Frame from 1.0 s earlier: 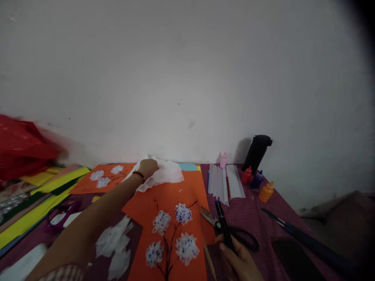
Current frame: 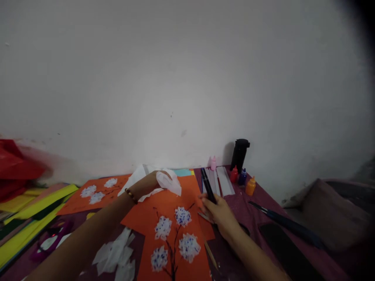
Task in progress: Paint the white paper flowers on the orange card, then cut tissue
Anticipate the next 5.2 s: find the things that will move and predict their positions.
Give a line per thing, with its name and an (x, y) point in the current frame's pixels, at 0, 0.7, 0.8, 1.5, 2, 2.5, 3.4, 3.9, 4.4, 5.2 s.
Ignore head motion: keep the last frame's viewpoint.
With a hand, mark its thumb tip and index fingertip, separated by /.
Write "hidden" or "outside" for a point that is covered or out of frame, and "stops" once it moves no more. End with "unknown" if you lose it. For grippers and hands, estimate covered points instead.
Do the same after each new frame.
black marker with blue tip: (209, 187) (181, 157) (179, 157) (180, 162) (174, 167) (170, 167) (199, 190) outside outside outside
small white tissue sheet: (170, 182) (178, 179) (179, 180) (168, 177) (161, 179) (167, 183) (169, 214) outside outside outside
left hand: (170, 183)/(171, 182) (158, 170)/(159, 166) (162, 171)/(165, 165) (154, 177)/(153, 177) (152, 174)/(150, 173) (160, 174)/(158, 175) (152, 205)/(154, 197) outside unknown
right hand: (200, 199)/(201, 199) (182, 168)/(183, 164) (180, 168)/(181, 164) (181, 170)/(183, 168) (174, 177)/(177, 176) (171, 176)/(175, 178) (195, 208)/(206, 208) outside outside outside

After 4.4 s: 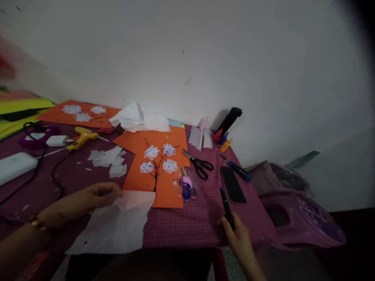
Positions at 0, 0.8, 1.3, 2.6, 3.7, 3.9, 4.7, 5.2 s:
black marker with blue tip: (227, 208) (216, 186) (175, 186) (214, 169) stops
small white tissue sheet: (138, 205) (143, 216) (141, 205) (125, 213) (131, 220) (141, 219) (160, 234) (158, 228)
right hand: (221, 216)/(220, 219) (205, 197)/(203, 193) (169, 199)/(170, 194) (216, 175)/(215, 168) (156, 226)/(161, 205) (173, 230)/(177, 209) (193, 264)/(190, 237) (179, 249)/(176, 254)

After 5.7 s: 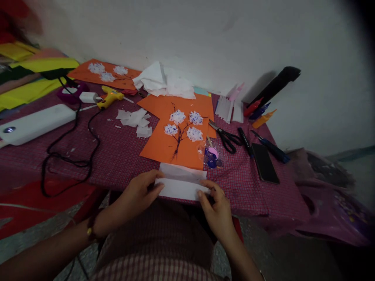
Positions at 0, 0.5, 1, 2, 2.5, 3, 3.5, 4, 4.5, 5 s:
small white tissue sheet: (182, 183) (184, 184) (183, 184) (183, 185) (181, 184) (181, 181) (183, 183) (184, 189) (184, 188) (182, 192)
left hand: (161, 184)/(164, 181) (161, 183)/(165, 175) (161, 184)/(166, 175) (157, 183)/(164, 173) (181, 223)/(190, 205) (177, 215)/(189, 202) (163, 195)/(171, 189) (171, 169)/(167, 176) (160, 178)/(173, 175) (156, 177)/(162, 183)
right hand: (201, 193)/(200, 185) (204, 195)/(206, 183) (203, 194)/(205, 182) (205, 196)/(204, 182) (204, 195)/(203, 182) (195, 213)/(192, 191) (193, 208)/(187, 190) (201, 187)/(201, 192) (201, 183)/(196, 181) (208, 193)/(204, 194)

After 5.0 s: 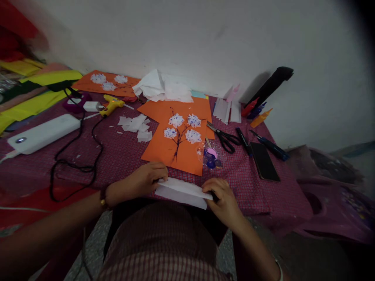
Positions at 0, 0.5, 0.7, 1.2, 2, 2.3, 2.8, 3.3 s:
small white tissue sheet: (183, 193) (183, 192) (183, 186) (181, 188) (182, 187) (179, 186) (184, 188) (185, 186)
left hand: (157, 179)/(163, 185) (160, 181)/(165, 187) (159, 175)/(166, 182) (160, 180)/(164, 186) (184, 217)/(192, 194) (183, 214)/(194, 197) (184, 200)/(189, 191) (183, 193)/(183, 191)
right hand: (207, 192)/(203, 194) (210, 193)/(203, 194) (210, 188)/(202, 188) (208, 191)/(200, 191) (209, 192)/(200, 192) (203, 209)/(194, 193) (209, 203)/(202, 188) (203, 198)/(197, 192)

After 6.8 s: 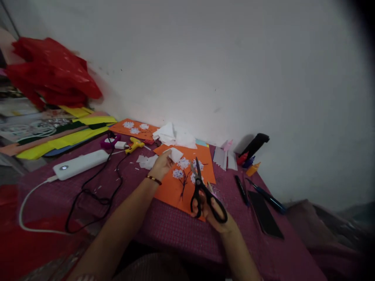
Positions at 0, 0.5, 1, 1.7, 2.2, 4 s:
small white tissue sheet: (175, 155) (178, 158) (178, 158) (180, 160) (185, 165) (188, 169)
black-handled scissors: (203, 193) (194, 194) (194, 196) (196, 192) (201, 192) (204, 191)
left hand: (174, 151)/(173, 150) (172, 150)/(174, 150) (172, 149)/(175, 149) (177, 153)/(179, 153) (190, 165)/(187, 160) (195, 182)/(197, 174)
right hand: (210, 198)/(199, 193) (200, 199)/(191, 196) (200, 201)/(191, 196) (203, 197)/(192, 194) (209, 194)/(198, 191) (211, 194)/(199, 191)

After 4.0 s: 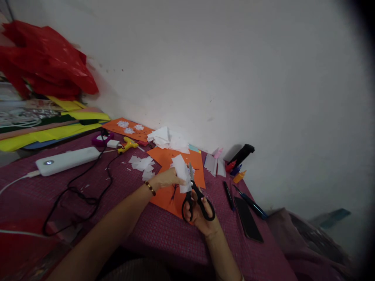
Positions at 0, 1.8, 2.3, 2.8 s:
small white tissue sheet: (182, 173) (189, 182) (186, 180) (181, 167)
left hand: (188, 185)/(190, 178) (190, 181)/(186, 182) (190, 182)/(189, 179) (183, 171)/(183, 170)

